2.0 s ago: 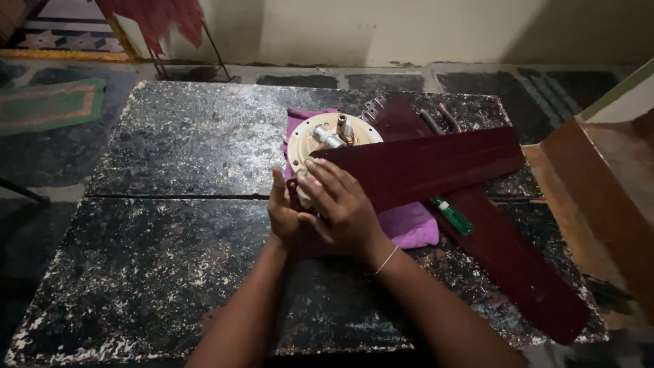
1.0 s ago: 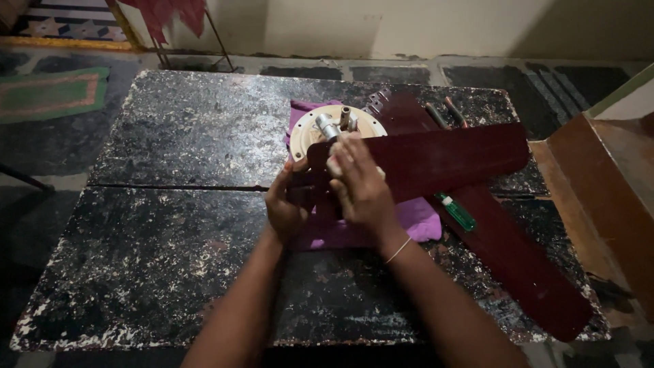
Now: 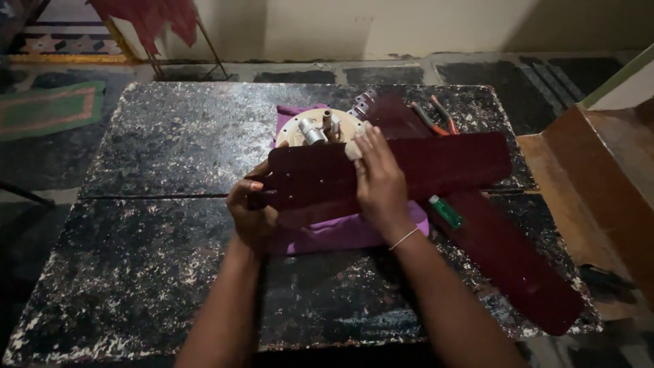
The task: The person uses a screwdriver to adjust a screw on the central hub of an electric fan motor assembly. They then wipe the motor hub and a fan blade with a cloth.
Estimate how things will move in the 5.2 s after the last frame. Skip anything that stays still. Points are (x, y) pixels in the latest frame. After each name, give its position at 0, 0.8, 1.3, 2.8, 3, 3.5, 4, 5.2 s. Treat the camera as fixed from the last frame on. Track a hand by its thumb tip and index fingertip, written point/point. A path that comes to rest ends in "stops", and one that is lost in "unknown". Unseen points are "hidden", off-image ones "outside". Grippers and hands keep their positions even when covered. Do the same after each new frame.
maroon fan blade: (386, 174) (376, 169) (352, 158) (269, 145) (269, 146) (286, 151) (301, 166) (329, 146)
small white wiping cloth: (358, 145) (282, 200) (338, 162) (426, 129) (417, 123) (367, 139) (399, 153) (348, 130)
left hand: (253, 181)/(276, 156) (232, 182)/(263, 148) (185, 184)/(221, 136) (192, 181)/(203, 147) (194, 180)/(200, 166) (200, 175)/(217, 146) (220, 168)/(228, 134) (253, 163)/(280, 160)
right hand: (359, 163)/(354, 137) (289, 219)/(276, 213) (342, 177)/(333, 167) (424, 151)/(427, 120) (414, 159)/(413, 120) (363, 157)/(354, 143) (389, 161)/(395, 151) (340, 163)/(329, 144)

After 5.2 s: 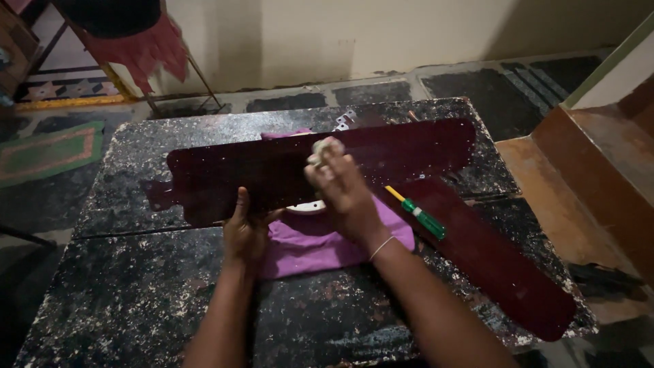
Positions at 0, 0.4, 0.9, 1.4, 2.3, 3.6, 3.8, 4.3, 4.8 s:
maroon fan blade: (312, 169) (289, 173) (270, 173) (272, 166) (266, 175) (307, 185) (315, 183) (335, 179) (342, 176)
small white wiping cloth: (325, 153) (366, 141) (419, 143) (323, 150) (359, 141) (313, 169) (312, 172) (324, 173) (344, 160)
left hand: (238, 192)/(265, 186) (220, 198)/(243, 188) (202, 194)/(216, 187) (207, 194)/(218, 184) (207, 200)/(216, 183) (237, 195)/(252, 185) (244, 195)/(261, 187) (157, 200)/(201, 180) (210, 197)/(221, 194)
right hand: (321, 185)/(307, 168) (362, 162)/(361, 140) (402, 155)/(413, 133) (335, 186)/(310, 157) (360, 167)/(351, 146) (318, 191)/(299, 177) (322, 196)/(300, 181) (331, 195)/(315, 185) (357, 183)/(334, 165)

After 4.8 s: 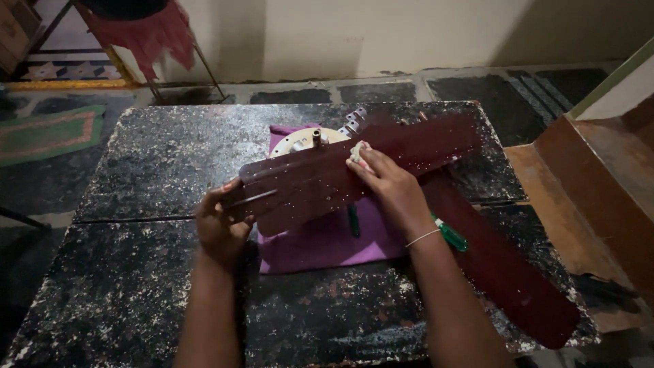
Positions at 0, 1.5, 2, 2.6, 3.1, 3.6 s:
maroon fan blade: (354, 172) (369, 168) stops
small white wiping cloth: (359, 155) (300, 173) (265, 211) (347, 166) hidden hidden
left hand: (221, 186)/(232, 184) (287, 212)/(289, 190) (244, 200)/(277, 200) (276, 221)/(252, 178) (278, 228)/(268, 196) (279, 215)/(273, 193)
right hand: (370, 179)/(348, 159) (311, 200)/(299, 180) (276, 250)/(265, 229) (348, 192)/(346, 181) (331, 209)/(337, 201) (310, 248)/(308, 235)

